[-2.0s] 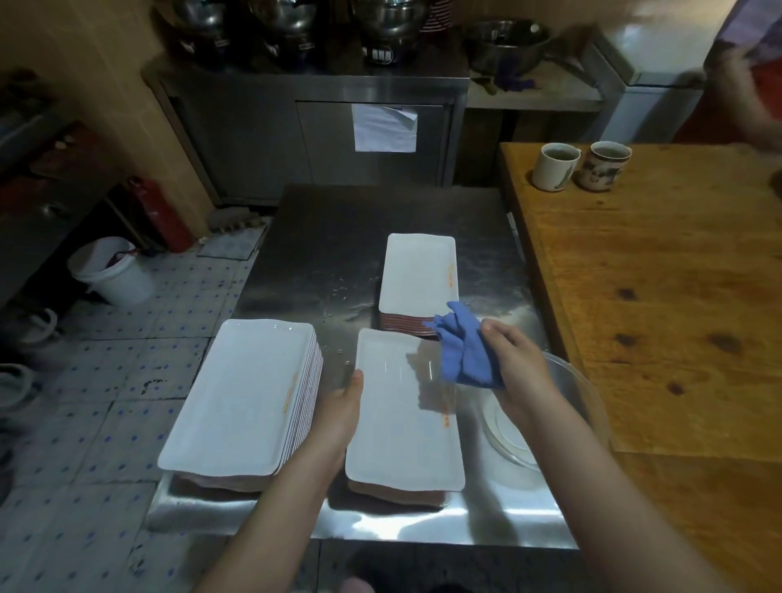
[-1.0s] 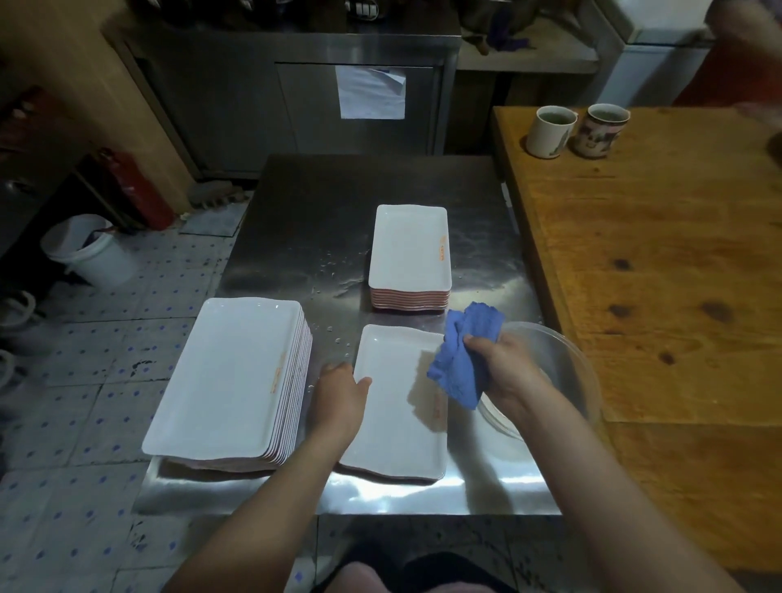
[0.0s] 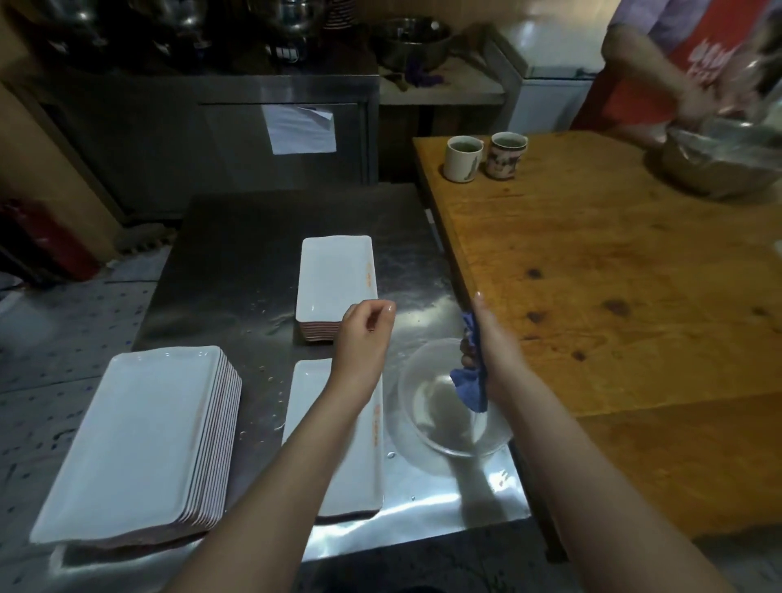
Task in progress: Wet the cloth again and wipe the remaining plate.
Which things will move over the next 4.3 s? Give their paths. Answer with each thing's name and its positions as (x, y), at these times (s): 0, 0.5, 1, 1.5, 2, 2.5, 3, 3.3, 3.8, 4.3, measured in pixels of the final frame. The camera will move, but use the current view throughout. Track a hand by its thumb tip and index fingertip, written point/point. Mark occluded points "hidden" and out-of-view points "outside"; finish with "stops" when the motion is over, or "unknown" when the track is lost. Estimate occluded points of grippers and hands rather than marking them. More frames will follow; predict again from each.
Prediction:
blue cloth: (472, 367) (469, 372) (465, 371) (458, 348) (468, 338) (451, 333) (456, 352) (466, 344) (440, 333) (382, 284)
left hand: (387, 306)/(396, 308) (385, 309)/(394, 311) (368, 312)/(380, 313) (352, 307)/(360, 304) (341, 289)/(343, 280) (337, 301)/(339, 291) (335, 311)/(336, 301) (327, 314)/(327, 303) (301, 295)/(303, 291) (313, 278)/(302, 287)
right hand: (470, 293)/(465, 325) (464, 316)/(462, 332) (459, 309)/(454, 338) (448, 339)/(448, 330) (448, 340)/(451, 334) (451, 310)/(440, 344) (464, 352)/(437, 351) (469, 336)/(445, 347) (433, 312)/(417, 327) (381, 264)/(370, 272)

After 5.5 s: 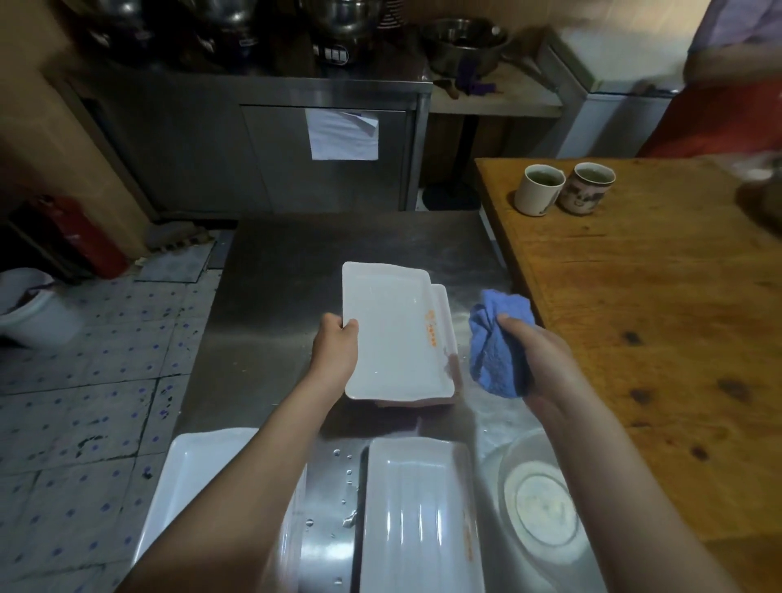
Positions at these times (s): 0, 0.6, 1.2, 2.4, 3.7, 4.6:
blue cloth: (500, 344) (479, 466) (492, 527) (443, 431) (401, 469) (476, 381)
white rectangular plate: (395, 331) (452, 432) (489, 502) (416, 465) (447, 427) (455, 448)
left hand: (349, 320)/(347, 328) (386, 409)/(415, 412) (417, 478)/(470, 500) (343, 422)/(386, 465) (354, 387)/(392, 422) (377, 390)/(409, 437)
right hand: (493, 313)/(490, 323) (461, 432)/(470, 430) (494, 521)/(472, 467) (433, 455)/(436, 385) (373, 507)/(372, 416) (467, 391)/(468, 338)

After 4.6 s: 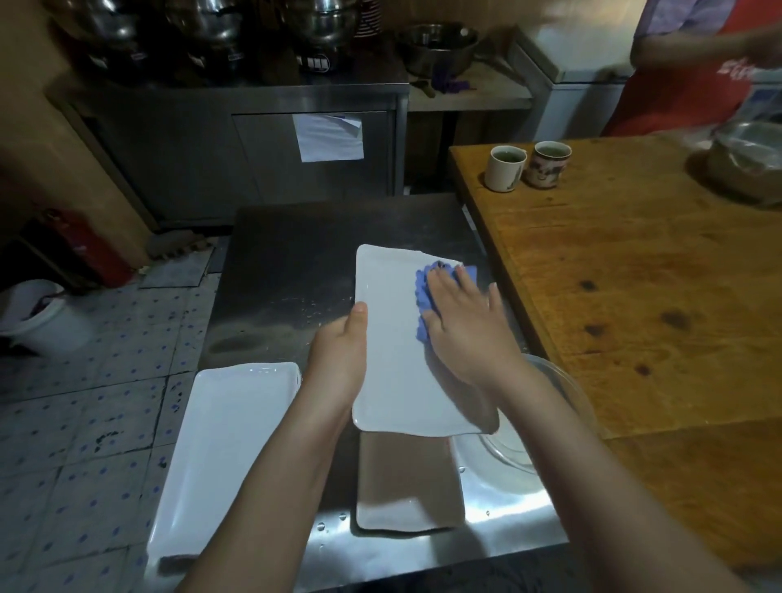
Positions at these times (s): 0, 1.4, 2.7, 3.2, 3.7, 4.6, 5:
blue cloth: (436, 297) (465, 318) (445, 389) (432, 345) (425, 313) (440, 285) (438, 299)
white rectangular plate: (419, 341) (417, 411) (407, 466) stops
white rectangular plate: (405, 291) (405, 291) (405, 291) (405, 291) (384, 272) (379, 254) (456, 275)
left hand: (355, 297)/(381, 328) (361, 379)/(388, 395) (375, 429)/(357, 424) (373, 345)/(354, 346) (374, 296)/(356, 295) (350, 270)/(346, 276) (406, 300)/(413, 279)
right hand: (428, 303)/(429, 267) (473, 326)/(470, 295) (439, 386)/(444, 359) (426, 337)/(435, 321) (435, 301)/(425, 294) (450, 268)/(441, 260) (439, 280)/(433, 262)

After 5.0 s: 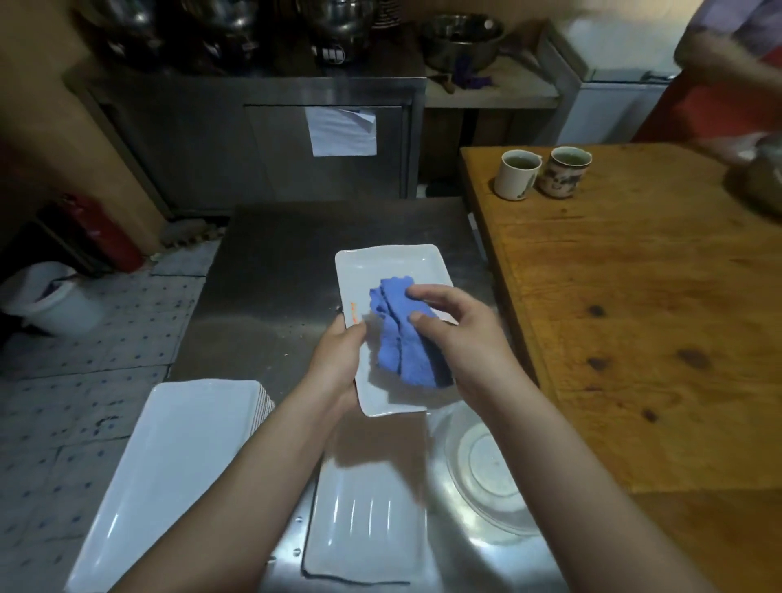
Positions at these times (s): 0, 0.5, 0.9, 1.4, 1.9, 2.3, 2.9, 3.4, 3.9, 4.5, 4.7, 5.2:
blue cloth: (408, 333) (428, 406) (397, 345) (384, 331) (393, 347) (384, 383) (328, 351) (344, 342) (384, 381) (388, 338) (390, 354) (381, 380)
white rectangular plate: (402, 328) (438, 409) (442, 434) (388, 410) (371, 393) (359, 371) (368, 352) (380, 361) (353, 354) (373, 367) (366, 359) (359, 368)
left hand: (377, 327)/(388, 303) (395, 400)/(417, 373) (379, 402)/(405, 378) (328, 391)/(355, 373) (320, 376)/(342, 360) (318, 357)/(335, 344) (312, 319)/(337, 322) (314, 322)/(344, 327) (302, 322)/(324, 330) (319, 344)/(336, 340) (315, 336)/(333, 337) (308, 345)/(327, 353)
right hand: (411, 311)/(405, 291) (442, 408)/(436, 401) (397, 350)/(387, 294) (378, 335)/(377, 288) (388, 348)/(400, 300) (379, 390)/(389, 332) (318, 369)/(318, 306) (331, 347)/(342, 292) (384, 385)/(388, 330) (382, 342)/(390, 298) (379, 366)/(385, 315) (369, 403)/(376, 366)

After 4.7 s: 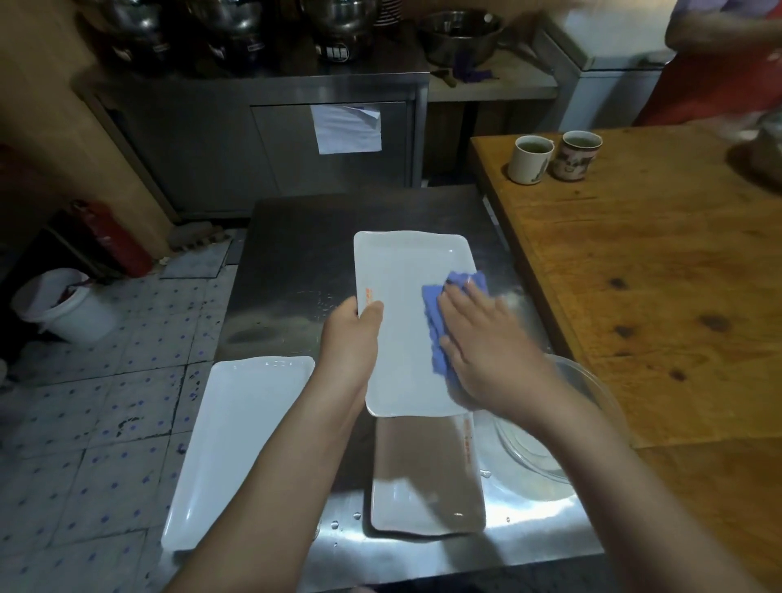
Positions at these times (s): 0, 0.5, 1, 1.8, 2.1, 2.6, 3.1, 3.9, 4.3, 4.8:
blue cloth: (447, 315) (440, 339) (462, 309) (494, 354) (497, 382) (467, 377) (451, 341) (445, 295) (456, 280) (462, 269)
white rectangular plate: (420, 324) (414, 332) (432, 354) (422, 413) (419, 444) (428, 458) stops
white rectangular plate: (431, 293) (431, 293) (431, 293) (431, 293) (431, 293) (431, 293) (431, 293) (393, 220) (384, 210) (435, 226)
left hand: (377, 301)/(394, 301) (372, 309)/(390, 315) (385, 332)/(401, 334) (385, 393)/(399, 391) (387, 424)/(399, 425) (392, 427)/(374, 414) (392, 348)/(370, 346) (372, 285)/(372, 291) (353, 271)/(351, 282) (387, 276)/(402, 282)
right hand: (439, 325)/(438, 280) (435, 357)/(431, 330) (453, 319)/(464, 277) (484, 350)/(508, 320) (489, 379)/(507, 352) (476, 356)/(479, 346) (463, 321)/(464, 316) (451, 280)/(454, 272) (462, 263)/(464, 254) (462, 252)/(464, 232)

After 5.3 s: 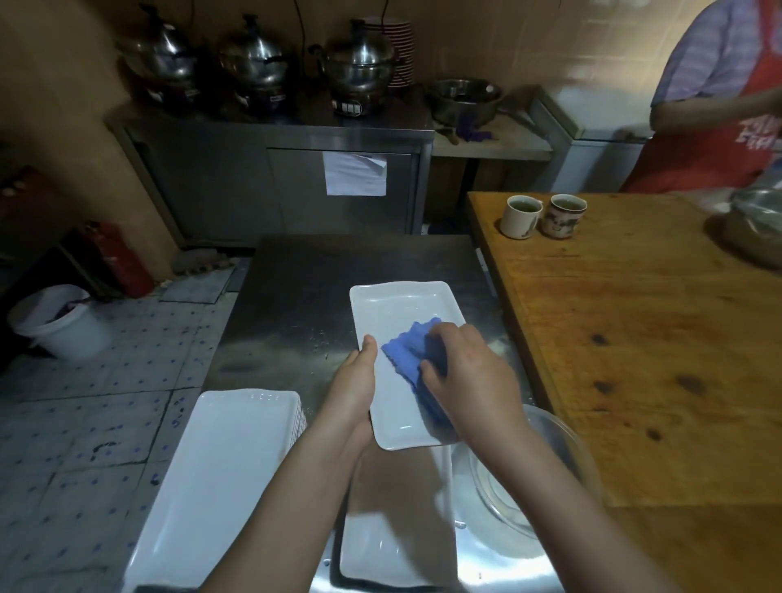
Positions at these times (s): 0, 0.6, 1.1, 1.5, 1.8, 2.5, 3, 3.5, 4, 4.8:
blue cloth: (419, 364) (392, 344) (415, 344) (397, 353) (382, 375) (353, 320) (410, 323) (350, 369) (433, 335) (381, 402)
white rectangular plate: (414, 363) (433, 393) (403, 391) (375, 379) (356, 363) (392, 377) (387, 386) (384, 353) (410, 391) (392, 384)
left hand: (373, 335)/(397, 346) (374, 351)/(401, 357) (354, 344)/(377, 363) (330, 335)/(353, 359) (313, 317)/(335, 344) (328, 320)/(353, 349) (330, 329)/(350, 364) (318, 304)/(346, 328) (345, 327)/(370, 359) (340, 326)/(363, 358)
right hand: (428, 351)/(430, 335) (396, 344)/(390, 305) (417, 342)/(426, 305) (398, 350)/(405, 312) (380, 377)/(391, 328) (350, 320)/(347, 287) (408, 326)/(419, 293) (340, 383)/(342, 325) (435, 340)/(446, 299) (383, 415)/(383, 361)

